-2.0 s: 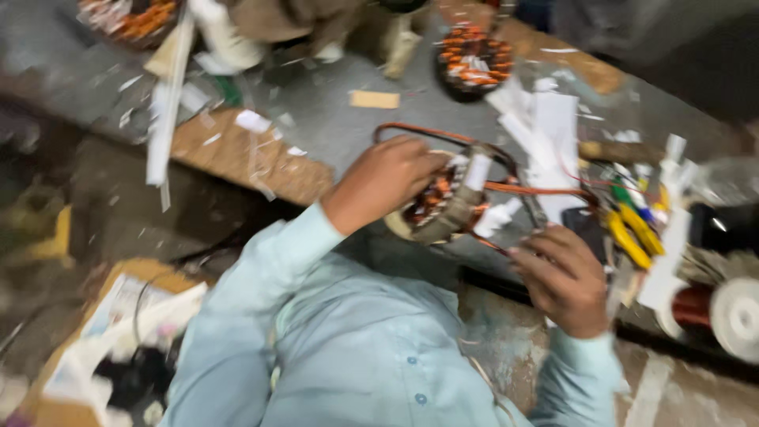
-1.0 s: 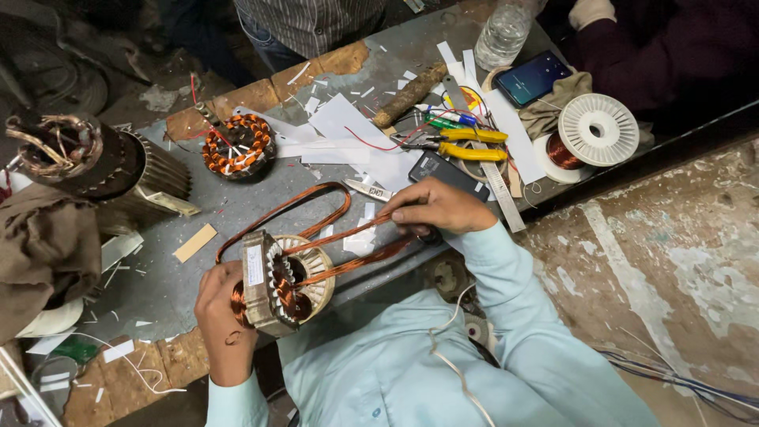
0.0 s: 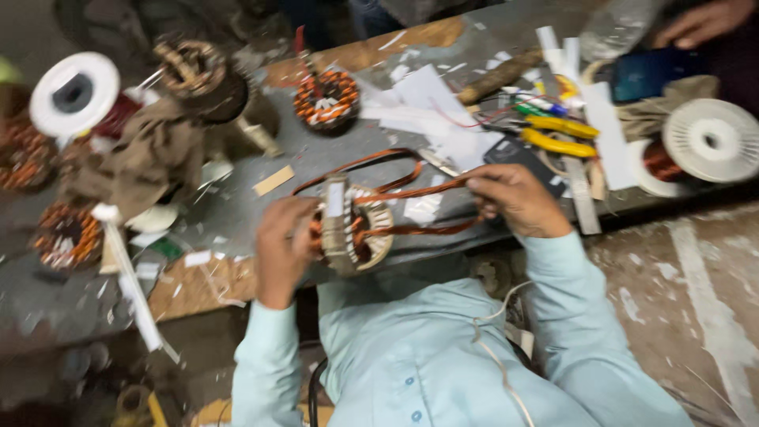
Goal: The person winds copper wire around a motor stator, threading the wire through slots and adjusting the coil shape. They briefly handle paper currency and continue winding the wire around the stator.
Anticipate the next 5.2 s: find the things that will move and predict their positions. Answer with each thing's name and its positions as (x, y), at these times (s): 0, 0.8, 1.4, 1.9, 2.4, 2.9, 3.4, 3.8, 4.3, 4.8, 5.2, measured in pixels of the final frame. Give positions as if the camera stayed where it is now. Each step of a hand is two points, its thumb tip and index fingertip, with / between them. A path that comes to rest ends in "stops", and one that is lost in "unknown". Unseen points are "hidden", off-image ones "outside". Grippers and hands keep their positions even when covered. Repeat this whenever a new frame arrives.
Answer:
metal motor stator with copper windings: (338, 225) (335, 226) (330, 216) (334, 214) (348, 213) (351, 204) (351, 202) (351, 196) (349, 199) (349, 197) (339, 204)
copper wire coil loop: (427, 209) (452, 197) (461, 188) (463, 185) (448, 172) (417, 158) (407, 156) (411, 151) (415, 155) (421, 153) (426, 163)
left hand: (313, 216)/(310, 199) (320, 213)/(318, 203) (305, 241)/(313, 230) (306, 245)/(316, 231) (367, 259)/(309, 214) (304, 237)/(309, 222) (308, 218)/(300, 205) (315, 209)/(297, 182) (308, 214)/(299, 200) (316, 237)/(318, 228) (353, 256)/(291, 214)
right hand: (473, 186)/(463, 185) (379, 209)/(358, 201) (365, 232)/(358, 195) (366, 221)/(359, 187) (376, 214)/(356, 195) (366, 202)/(350, 187) (359, 203)/(348, 194) (363, 205)/(351, 189) (361, 200)/(354, 187) (367, 197)/(355, 192) (365, 207)/(349, 190)

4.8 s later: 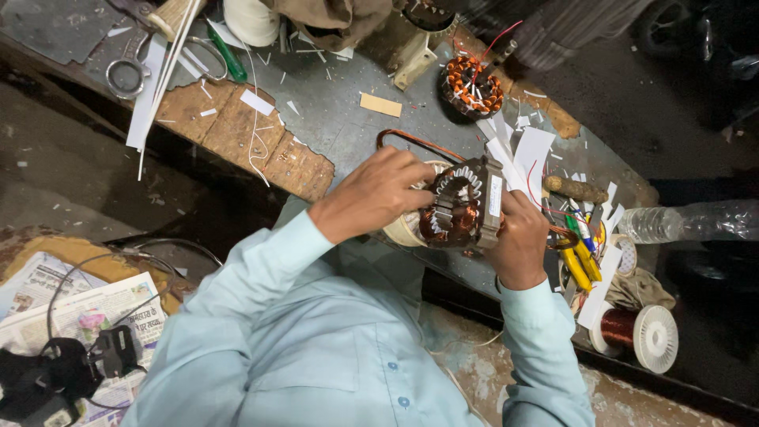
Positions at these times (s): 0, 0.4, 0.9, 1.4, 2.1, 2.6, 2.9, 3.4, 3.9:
metal motor stator with copper windings: (465, 204) (462, 203) (439, 214) (439, 223) stops
copper wire coil loop: (561, 237) (550, 245) (500, 287) (467, 304) (437, 283) (435, 259) (438, 258) (440, 251) (433, 248)
left hand: (414, 204)/(426, 201) (439, 251)/(445, 177) (399, 233)/(429, 159) (469, 314)/(496, 263) (401, 287)/(418, 287) (420, 188)/(441, 184) (405, 223)/(425, 215) (394, 206)/(416, 199) (393, 203)/(414, 198)
right hand: (474, 217)/(474, 206) (466, 222)/(473, 200) (432, 304)/(450, 290) (461, 320)/(400, 275) (427, 272)/(435, 245) (436, 266)/(443, 247) (437, 259)/(445, 248) (442, 257)/(449, 247) (435, 262)/(443, 251)

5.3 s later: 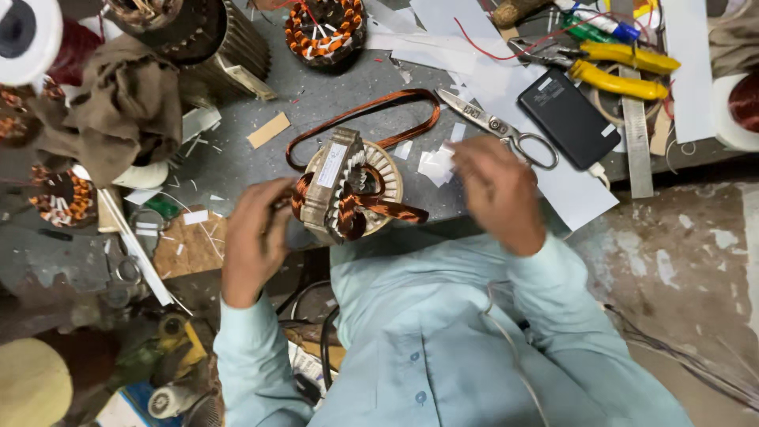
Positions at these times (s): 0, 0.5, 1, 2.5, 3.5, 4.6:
metal motor stator with copper windings: (331, 186) (328, 177) (328, 177) (316, 178) (314, 176) (322, 182)
copper wire coil loop: (385, 209) (385, 209) (385, 209) (352, 181) (354, 197) (345, 191)
left hand: (285, 213)/(285, 185) (331, 282)/(329, 265) (401, 255)/(398, 237) (289, 194)/(288, 168) (287, 192)/(289, 162) (322, 181)/(321, 165)
right hand: (453, 170)/(439, 148) (472, 185)/(472, 159) (457, 201)/(454, 187) (358, 195)/(356, 189) (372, 175)/(352, 168) (357, 189)/(350, 168)

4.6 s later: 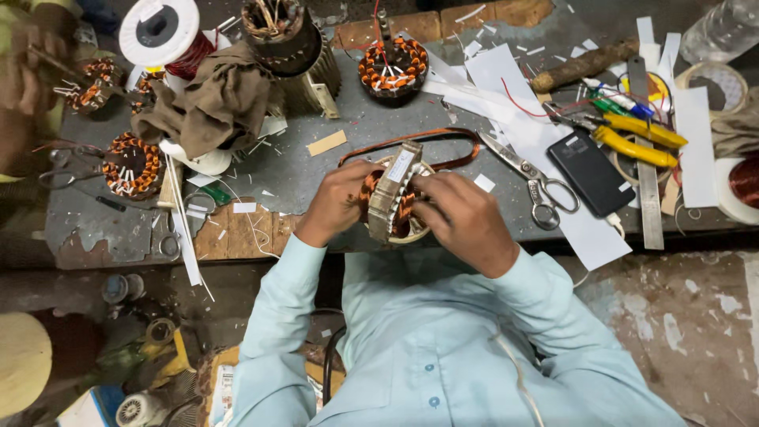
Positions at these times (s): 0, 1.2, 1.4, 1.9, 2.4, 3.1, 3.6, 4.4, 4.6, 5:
metal motor stator with copper windings: (393, 192) (383, 195) (384, 194) (376, 197) (391, 199) stops
copper wire coil loop: (409, 204) (401, 207) (403, 214) (414, 235) (436, 225) stops
small white insulation paper piece: (484, 183) (484, 183) (484, 183) (484, 183) (507, 198) (474, 246) (452, 276) (446, 288) (442, 286) (418, 276)
left hand: (381, 196)/(385, 181) (366, 191)/(369, 173) (365, 192)/(370, 173) (366, 193)/(363, 174) (311, 232)/(307, 227) (449, 295)/(448, 287) (446, 285)/(450, 278) (441, 299)/(442, 288) (437, 293)/(439, 282) (420, 279)/(424, 262)
right hand: (422, 202)/(421, 183) (409, 196)/(414, 187) (412, 196)/(418, 187) (409, 200)/(412, 195) (519, 231)/(512, 204) (506, 202)/(510, 198) (481, 278)/(478, 270) (502, 249)/(488, 234) (514, 213)/(508, 195) (430, 285)/(432, 263)

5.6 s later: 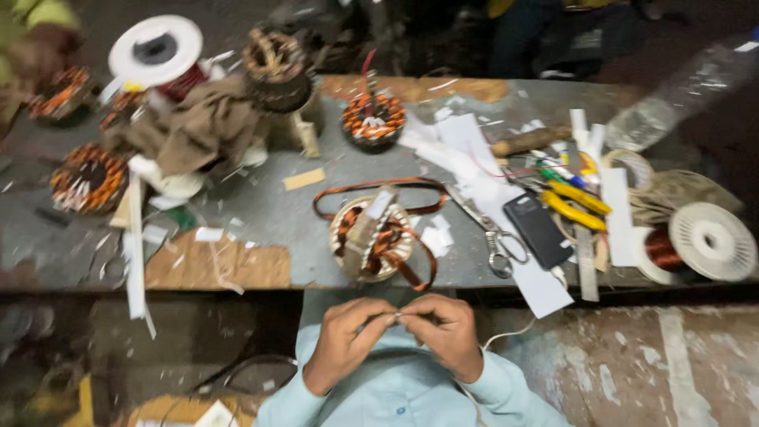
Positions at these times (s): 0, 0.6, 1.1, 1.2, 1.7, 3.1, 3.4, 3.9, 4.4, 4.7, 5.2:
metal motor stator with copper windings: (370, 231) (384, 213) (385, 217) stops
copper wire coil loop: (412, 259) (412, 259) (412, 259) (412, 259) (423, 262) (418, 277) (428, 279) (428, 285) (419, 269) (416, 256) (419, 260)
small white insulation paper piece: (397, 316) (409, 217) (411, 214) (409, 211) hidden hidden hidden hidden hidden hidden hidden
left hand: (387, 319)/(387, 313) (356, 205)/(368, 190) (365, 206)/(373, 190) (365, 207)/(375, 191) (385, 252)/(360, 222) (367, 285)/(353, 271) (414, 309)/(421, 292) (417, 306)/(418, 300) (406, 299)/(411, 285) (409, 295)/(409, 287) (415, 294)/(413, 283)
right hand: (406, 321)/(405, 315) (419, 224)/(421, 218) (417, 225)/(420, 216) (413, 219)/(423, 218) (433, 241)/(431, 222) (446, 286)/(445, 281) (461, 274)/(457, 278) (497, 265)/(496, 253) (518, 260)/(513, 253) (440, 282)/(432, 274) (463, 274)/(441, 274)

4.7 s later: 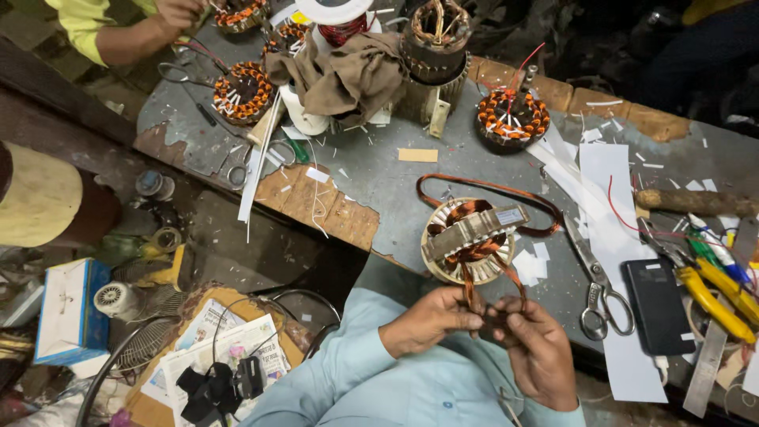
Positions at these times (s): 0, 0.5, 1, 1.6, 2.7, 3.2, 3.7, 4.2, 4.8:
copper wire coil loop: (493, 285) (496, 290) (491, 270) (496, 288) (499, 247) (501, 247) (492, 254) stops
left hand: (477, 322)/(479, 313) (484, 323)/(486, 312) (513, 330)/(530, 320) (472, 307)/(472, 294) (415, 208)/(430, 193) (464, 242)/(482, 225) (445, 238)/(458, 223) (425, 237)/(417, 232) (428, 236)/(423, 229)
right hand: (514, 322)/(507, 310) (544, 324)/(517, 313) (487, 316)/(497, 293) (482, 290)/(482, 268) (490, 273)/(498, 267) (490, 274)/(500, 267) (487, 276)/(498, 265) stops

